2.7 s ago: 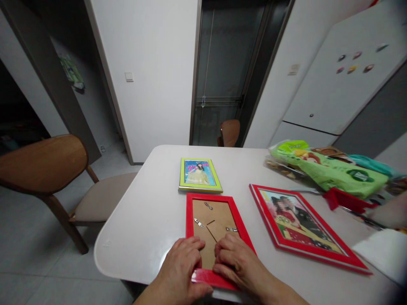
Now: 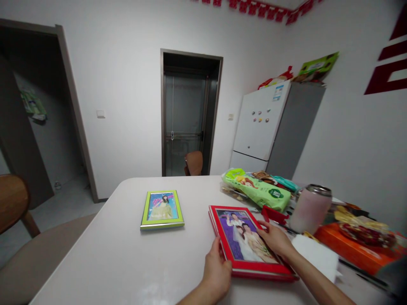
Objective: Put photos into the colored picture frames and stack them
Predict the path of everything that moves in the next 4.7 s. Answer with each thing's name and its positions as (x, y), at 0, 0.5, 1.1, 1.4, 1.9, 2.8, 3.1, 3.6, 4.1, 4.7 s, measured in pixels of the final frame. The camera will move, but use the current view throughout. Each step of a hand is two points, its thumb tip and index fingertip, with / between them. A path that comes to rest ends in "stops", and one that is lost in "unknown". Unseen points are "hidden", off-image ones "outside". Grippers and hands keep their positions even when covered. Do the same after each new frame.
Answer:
lime green picture frame: (162, 208) (162, 208) (159, 243) (177, 259) (176, 286) (168, 294) (171, 293) (171, 292) (171, 296) (167, 295)
brown backing board with stand: hidden hidden hidden (137, 265) (166, 284) (151, 292) (153, 289) (152, 290) (151, 298) (147, 295)
photo of woman in yellow dress: (162, 208) (162, 208) (161, 239) hidden hidden hidden hidden hidden hidden hidden
left hand: (238, 262)/(228, 235) (179, 247)/(174, 229) (148, 256)/(149, 245) outside/(170, 278) unknown
right hand: (258, 229)/(256, 223) (201, 228)/(198, 219) (162, 256)/(162, 239) (199, 236)/(196, 224) (198, 273)/(195, 249) (169, 278)/(165, 272) (148, 281)/(148, 291) (167, 248)/(165, 247) (171, 278)/(159, 261) outside

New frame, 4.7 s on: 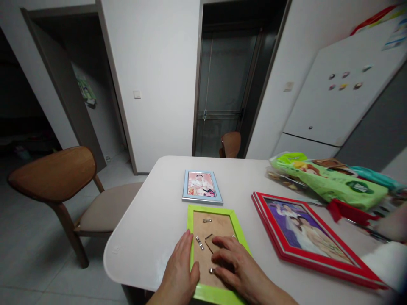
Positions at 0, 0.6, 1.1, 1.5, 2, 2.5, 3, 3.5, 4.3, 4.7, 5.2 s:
lime green picture frame: (218, 254) (223, 261) (223, 251) (222, 253) (228, 251) (223, 249) stops
brown backing board with stand: (216, 249) (204, 241) (160, 238) (153, 238) stops
photo of woman in yellow dress: hidden hidden (222, 248) (222, 248) (225, 241) (184, 240) (189, 241) (195, 226) (228, 243) (223, 242) (219, 238)
left hand: (192, 265)/(192, 236) (196, 238)/(197, 233) (151, 230)/(153, 229) (173, 252)/(174, 228) (251, 290)/(250, 244) (162, 260)/(155, 234) (173, 273)/(178, 242) (191, 232)/(189, 217) (212, 288)/(210, 249) (212, 283)/(214, 258) (192, 282)/(192, 243)
right hand: (218, 266)/(214, 262) (218, 254)/(210, 236) (241, 241)/(242, 223) (242, 243)/(236, 225) (244, 232)/(243, 209) (244, 235)/(246, 222) (213, 234)/(213, 221) (212, 221)/(204, 217) (236, 228)/(227, 216) (231, 224)/(230, 223) (204, 240)/(200, 228)

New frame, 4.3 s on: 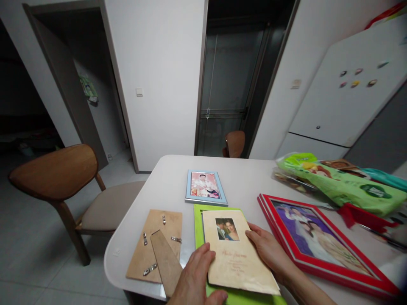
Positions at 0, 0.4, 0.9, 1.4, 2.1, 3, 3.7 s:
lime green picture frame: (229, 256) (229, 256) (229, 256) (229, 256) (223, 248) (227, 249) (222, 249)
brown backing board with stand: (158, 246) (158, 246) (158, 246) (154, 251) (224, 242) (227, 244) (221, 243)
photo of woman in yellow dress: (234, 249) (229, 247) (225, 244) (228, 248) hidden hidden hidden
left hand: (218, 297)/(215, 255) (217, 292)/(220, 265) (196, 291)/(196, 249) (144, 287)/(147, 255) (224, 282)/(219, 262) outside/(218, 280) outside/(216, 281)
right hand: (243, 233)/(232, 220) (237, 228)/(235, 227) (209, 246)/(204, 232) (168, 283)/(157, 248) (244, 271)/(234, 253) (245, 248)/(236, 240) (215, 244)/(209, 244)

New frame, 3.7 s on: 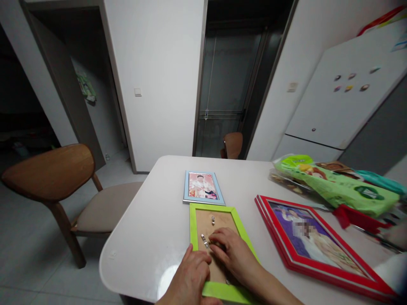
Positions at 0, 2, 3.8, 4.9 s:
lime green picture frame: (220, 251) (272, 230) (314, 236) (314, 236)
light blue picture frame: (203, 187) (203, 187) (219, 229) (214, 254)
brown backing board with stand: (219, 246) (245, 237) hidden hidden
photo of woman in yellow dress: hidden (280, 229) (313, 233) (313, 233)
pink portrait photo: (203, 186) (203, 186) (215, 227) hidden
left hand: outside/(213, 284) (303, 296)/(253, 232) (221, 275)/(216, 253) (192, 271)/(195, 246)
right hand: (213, 246)/(207, 246) (283, 232)/(267, 223) (255, 234)/(250, 218) (193, 243)/(193, 247)

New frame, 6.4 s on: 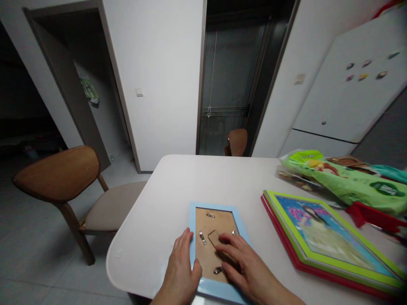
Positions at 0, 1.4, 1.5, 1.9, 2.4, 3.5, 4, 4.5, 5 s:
light blue picture frame: (221, 252) (232, 249) (232, 250) (228, 253) stops
brown backing board with stand: (219, 246) (150, 251) (150, 251) (150, 251) (150, 251) (150, 251) (150, 251) (151, 254) (220, 254)
pink portrait photo: hidden (229, 247) (224, 240) (186, 237) (187, 243) (231, 249) (225, 248) (228, 248) hidden
left hand: (193, 260)/(191, 234) (232, 288)/(222, 240) (255, 297)/(251, 248) (169, 248)/(166, 228) (179, 274)/(184, 245) (212, 289)/(217, 261) (194, 302)/(198, 258) (138, 289)/(148, 256) (217, 288)/(216, 258)
right hand: (223, 264)/(213, 250) (248, 235)/(248, 213) (244, 232)/(247, 211) (251, 237)/(251, 222) (222, 239)/(221, 221) (238, 227)/(229, 219) (235, 229)/(237, 212) (163, 279)/(157, 246) (249, 271)/(232, 253)

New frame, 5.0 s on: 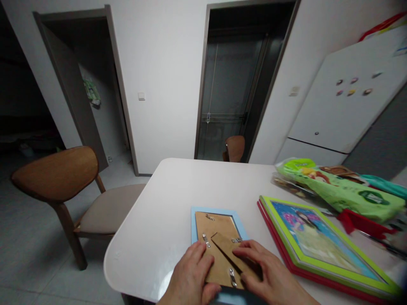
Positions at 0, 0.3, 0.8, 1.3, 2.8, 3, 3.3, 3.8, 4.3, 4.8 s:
lime green picture frame: (316, 238) (316, 238) (316, 238) (316, 238) (316, 238) (316, 238) (316, 238) (316, 238) (316, 238) (251, 222)
light blue picture frame: (223, 254) (222, 250) (224, 252) (225, 251) (221, 252) (221, 252) (220, 253) (252, 230) (346, 233) (303, 228)
brown backing board with stand: (221, 249) (227, 243) (227, 243) (227, 243) (213, 242) (215, 244) (218, 246) (249, 222) hidden hidden
pink portrait photo: hidden hidden hidden hidden hidden hidden hidden (255, 224) (341, 230) (302, 225)
left hand: (215, 290)/(214, 261) (211, 276)/(215, 267) outside/(213, 276) outside/(212, 279) outside/(209, 283) outside/(210, 280) (216, 299)/(207, 272) unknown
right hand: (247, 273)/(230, 256) (239, 273)/(228, 255) (241, 242)/(236, 246) (239, 237)/(238, 243) (204, 231)/(202, 235) (209, 217)/(208, 220) (216, 206)/(217, 211) (268, 229)/(248, 226) (352, 223)/(355, 230) (330, 238)/(316, 242)

